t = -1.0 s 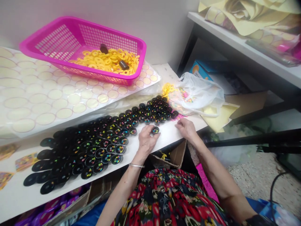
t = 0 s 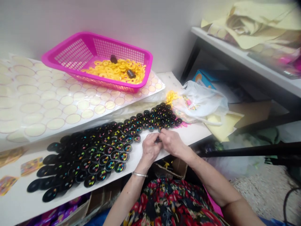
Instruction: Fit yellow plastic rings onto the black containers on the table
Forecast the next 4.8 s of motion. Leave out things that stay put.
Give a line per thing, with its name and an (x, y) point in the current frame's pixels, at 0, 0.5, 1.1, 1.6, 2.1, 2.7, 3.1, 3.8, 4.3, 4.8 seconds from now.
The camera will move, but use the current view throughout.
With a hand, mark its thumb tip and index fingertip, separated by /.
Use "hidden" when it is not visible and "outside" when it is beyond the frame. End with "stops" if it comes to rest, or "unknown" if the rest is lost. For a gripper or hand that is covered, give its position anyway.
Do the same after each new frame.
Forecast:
black round container with colorful beads: (158, 139) (160, 138) (160, 138) (160, 139) (161, 139) (161, 141) (161, 141) (160, 140) (171, 158) (173, 160)
yellow plastic ring with tab: hidden hidden hidden (164, 138) (162, 138) (161, 139) (162, 140) (161, 139) (173, 157) (177, 162)
left hand: (161, 141)/(162, 137) (162, 141)/(161, 135) (163, 142)/(162, 136) (156, 142)/(157, 134) (162, 136)/(163, 136) (161, 133)/(161, 136) (160, 133)/(160, 137) (167, 143)/(163, 136) (175, 158)/(176, 159) (172, 164)/(178, 149)
right hand: (162, 138)/(160, 140) (174, 106)/(172, 108) (186, 98)/(183, 98) (168, 141)/(168, 136) (165, 139)/(166, 137) (162, 134)/(160, 138) (161, 134)/(161, 137) (169, 143)/(167, 146) (173, 167)/(164, 152) (177, 169)/(169, 155)

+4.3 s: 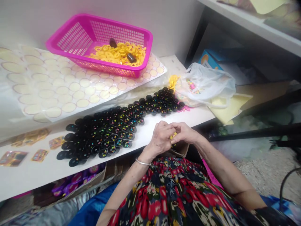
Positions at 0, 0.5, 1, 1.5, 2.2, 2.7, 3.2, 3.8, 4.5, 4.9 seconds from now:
black round container with colorful beads: (171, 137) (173, 138) (172, 140) (176, 143) hidden hidden hidden hidden hidden hidden
yellow plastic ring with tab: (173, 136) (176, 139) (176, 140) (178, 144) hidden hidden hidden hidden hidden hidden
black round container with colorful beads: (181, 105) (181, 105) (181, 105) (177, 110) (172, 116) (163, 122) stops
left hand: (175, 137)/(176, 138) (172, 142)/(178, 129) (168, 143)/(181, 134) (186, 106)/(184, 101) (175, 118)/(174, 115) (165, 123)/(165, 118) stops
right hand: (172, 143)/(165, 131) (176, 144)/(169, 134) (171, 144)/(169, 139) (179, 140)/(176, 139) (179, 110)/(179, 114) (182, 105)/(181, 108) (191, 85)/(188, 84) (178, 81)/(175, 81) (184, 113)/(184, 114) (188, 110)/(186, 113)

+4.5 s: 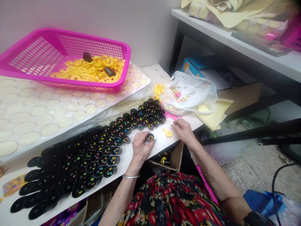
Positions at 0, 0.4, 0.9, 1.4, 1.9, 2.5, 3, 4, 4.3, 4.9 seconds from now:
black round container with colorful beads: (150, 137) (150, 137) (150, 137) (147, 138) (145, 141) (147, 141) (147, 141) (146, 144) (145, 143) (146, 146)
left hand: (153, 139)/(151, 133) (153, 139)/(151, 134) (153, 140)/(151, 134) (149, 140)/(148, 135) (150, 142)/(146, 137) (149, 142)/(148, 137) (151, 142)/(150, 138) (151, 144)/(152, 140) (151, 143)/(152, 140) (148, 146)/(146, 137)
right hand: (173, 125)/(172, 126) (177, 121)/(174, 123) (166, 123)/(164, 125) (164, 120)/(162, 122) (153, 132)/(151, 136) (179, 112)/(177, 114) (178, 121)/(176, 122) (151, 139)/(150, 145) (150, 140)/(149, 145) (164, 137)/(166, 134)

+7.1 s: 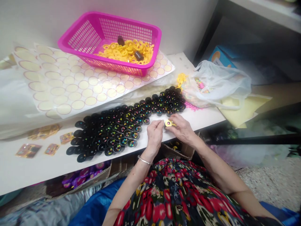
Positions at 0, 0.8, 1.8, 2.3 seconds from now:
black round container with colorful beads: (167, 126) (169, 127) (169, 125) (180, 138)
yellow plastic ring with tab: (168, 124) (169, 126) (170, 124) (182, 137)
left hand: (164, 122)/(166, 124) (168, 121)/(169, 121) (176, 128)/(173, 123) (182, 141)/(185, 138)
right hand: (167, 127)/(167, 122) (168, 119)/(166, 123) (182, 119)/(175, 120) (180, 142)/(175, 131)

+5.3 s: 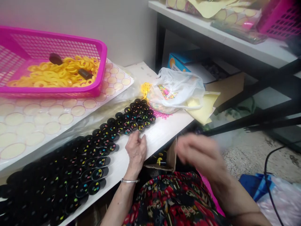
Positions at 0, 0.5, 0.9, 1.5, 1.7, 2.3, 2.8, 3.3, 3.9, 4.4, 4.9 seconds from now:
black round container with colorful beads: (141, 128) (141, 128) (142, 131) (144, 135) (144, 135) (145, 136) (145, 137) (144, 137) (142, 137) (141, 135) (141, 133)
left hand: (143, 136)/(142, 132) (146, 132)/(142, 131) (144, 133)/(143, 136) (145, 140)/(143, 143) (145, 140)/(143, 142) (147, 140)/(144, 141) (145, 141)/(144, 140) (145, 140)/(144, 140) (144, 139)/(142, 140) (144, 138)/(141, 135) (144, 136)/(136, 132)
right hand: (193, 168)/(187, 172) (173, 116)/(170, 115) (169, 126)/(168, 129) (172, 123)/(170, 124) (172, 121)/(171, 123) (166, 125)/(165, 126) (143, 135)/(144, 139) (143, 136)/(145, 140) (158, 94)/(157, 95) (147, 99)/(147, 98) (149, 98)/(149, 97)

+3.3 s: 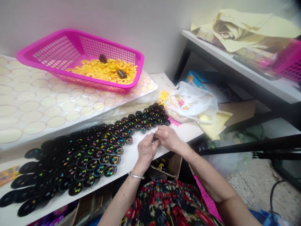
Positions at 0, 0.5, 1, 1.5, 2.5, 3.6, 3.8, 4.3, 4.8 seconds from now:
yellow plastic ring with tab: hidden hidden hidden hidden hidden (156, 146) (156, 139) (155, 134) (156, 137)
left hand: (157, 140)/(156, 139) (157, 139)/(155, 140) (157, 138)/(154, 135) (156, 136)/(149, 131) (155, 140)/(152, 134) (155, 140)/(152, 139) (155, 133)/(152, 133) (153, 131)/(153, 131) (155, 135)/(154, 137)
right hand: (158, 135)/(158, 140) (176, 102)/(174, 103) (165, 104)/(164, 104) (166, 104)/(166, 103) (166, 105)/(165, 106) (157, 154)/(155, 144) (155, 143)/(153, 139) (155, 137)/(154, 135) (156, 139)/(155, 138)

